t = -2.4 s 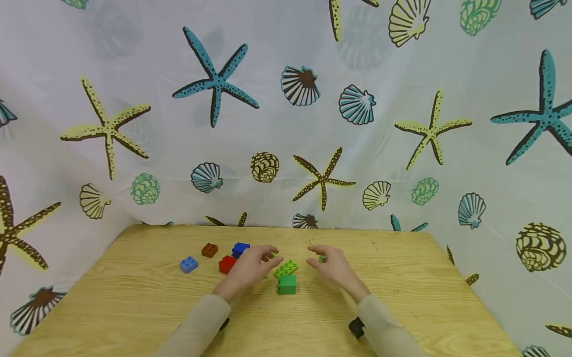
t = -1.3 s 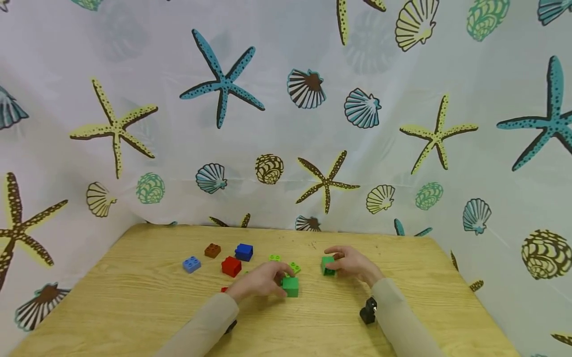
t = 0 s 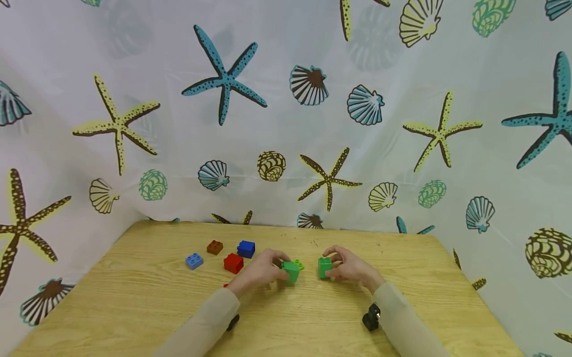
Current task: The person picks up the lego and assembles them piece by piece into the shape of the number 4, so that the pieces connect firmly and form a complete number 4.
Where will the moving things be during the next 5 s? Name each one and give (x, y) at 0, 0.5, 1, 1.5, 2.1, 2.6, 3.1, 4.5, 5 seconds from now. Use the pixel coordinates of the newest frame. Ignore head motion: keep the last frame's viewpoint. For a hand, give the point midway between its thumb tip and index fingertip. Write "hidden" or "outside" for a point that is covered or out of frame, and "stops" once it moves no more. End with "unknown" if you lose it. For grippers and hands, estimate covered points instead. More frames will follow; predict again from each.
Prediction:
green square lego brick: (291, 273) (293, 265) (294, 262) (299, 261) (310, 266) (312, 268) stops
green square lego brick: (325, 268) (320, 274) (311, 280) (312, 279) (311, 283) stops
left hand: (276, 260) (278, 253) (282, 251) (287, 250) (297, 253) (298, 257) (299, 261) (282, 251) (278, 258)
right hand: (305, 255) (301, 264) (294, 266) (296, 266) (295, 267) (295, 268) (295, 267) (295, 256) (294, 255)

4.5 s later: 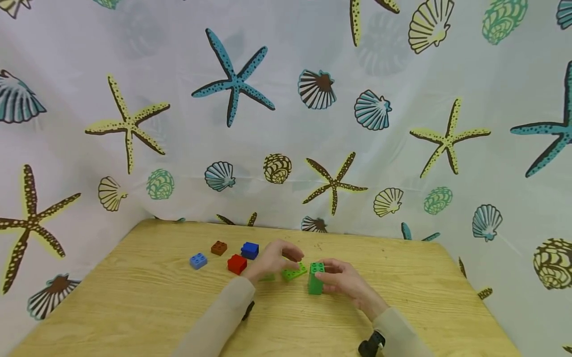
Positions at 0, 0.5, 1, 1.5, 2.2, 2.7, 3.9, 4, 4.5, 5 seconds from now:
long lime green lego plate: (295, 272) (297, 271) (296, 272) (295, 268) (304, 257) (310, 263) stops
left hand: (286, 253) (282, 260) (282, 263) (281, 256) (291, 250) (296, 256) (303, 254) stops

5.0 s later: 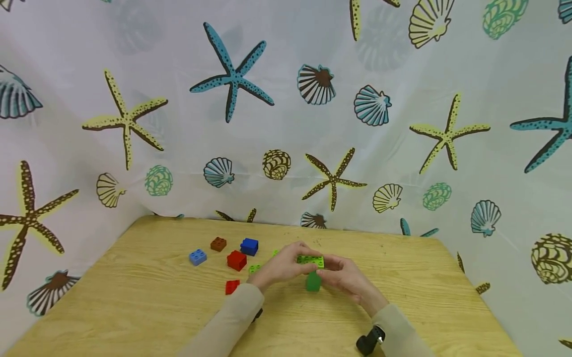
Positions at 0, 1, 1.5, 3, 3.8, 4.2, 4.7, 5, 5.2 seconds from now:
long lime green lego plate: (254, 269) hidden hidden (267, 271) (274, 263) (277, 259) (286, 255) (296, 258) (298, 259)
left hand: (302, 253) (300, 253) (286, 249) (256, 260) (264, 256) (268, 247) (277, 244) (285, 246) (286, 247)

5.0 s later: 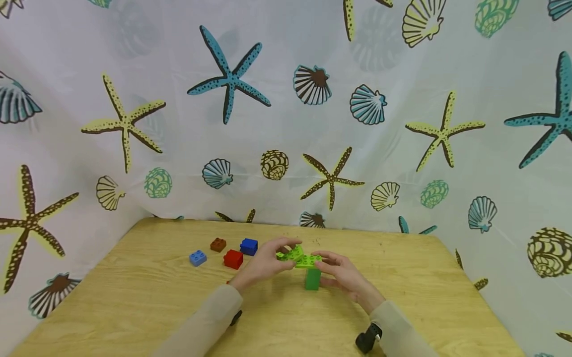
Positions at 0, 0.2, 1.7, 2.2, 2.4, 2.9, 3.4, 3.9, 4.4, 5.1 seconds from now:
long lime green lego plate: (291, 254) (292, 255) (303, 259) (302, 260) (301, 260) (296, 258) stops
left hand: (284, 245) (285, 247) (290, 245) (289, 246) (289, 246) (276, 237) (258, 249) (235, 264) (231, 275) (230, 275)

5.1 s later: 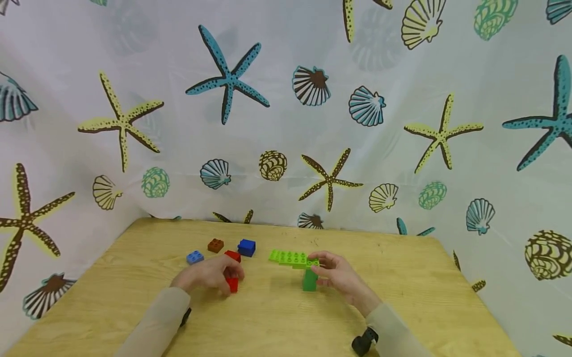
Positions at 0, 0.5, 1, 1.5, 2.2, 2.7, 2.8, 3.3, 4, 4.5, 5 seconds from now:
flat red lego piece: (232, 285) (243, 272) (257, 262) (272, 262) (275, 260) (279, 263) (280, 264) (285, 267) stops
left hand: (227, 276) (239, 263) (252, 253) (266, 251) (275, 252) (277, 251) (277, 252) (277, 247) (276, 246) (270, 237) (264, 242)

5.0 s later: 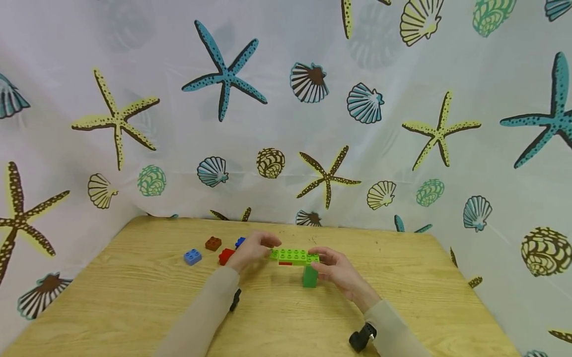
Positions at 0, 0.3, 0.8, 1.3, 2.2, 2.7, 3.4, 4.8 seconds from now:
small lime green lego piece: (274, 254) (274, 254) (275, 257) (273, 256) (278, 237) (282, 232) (300, 241) (310, 255)
left hand: (262, 241) (261, 243) (262, 251) (263, 250) (267, 230) (271, 225) (287, 233) (298, 248)

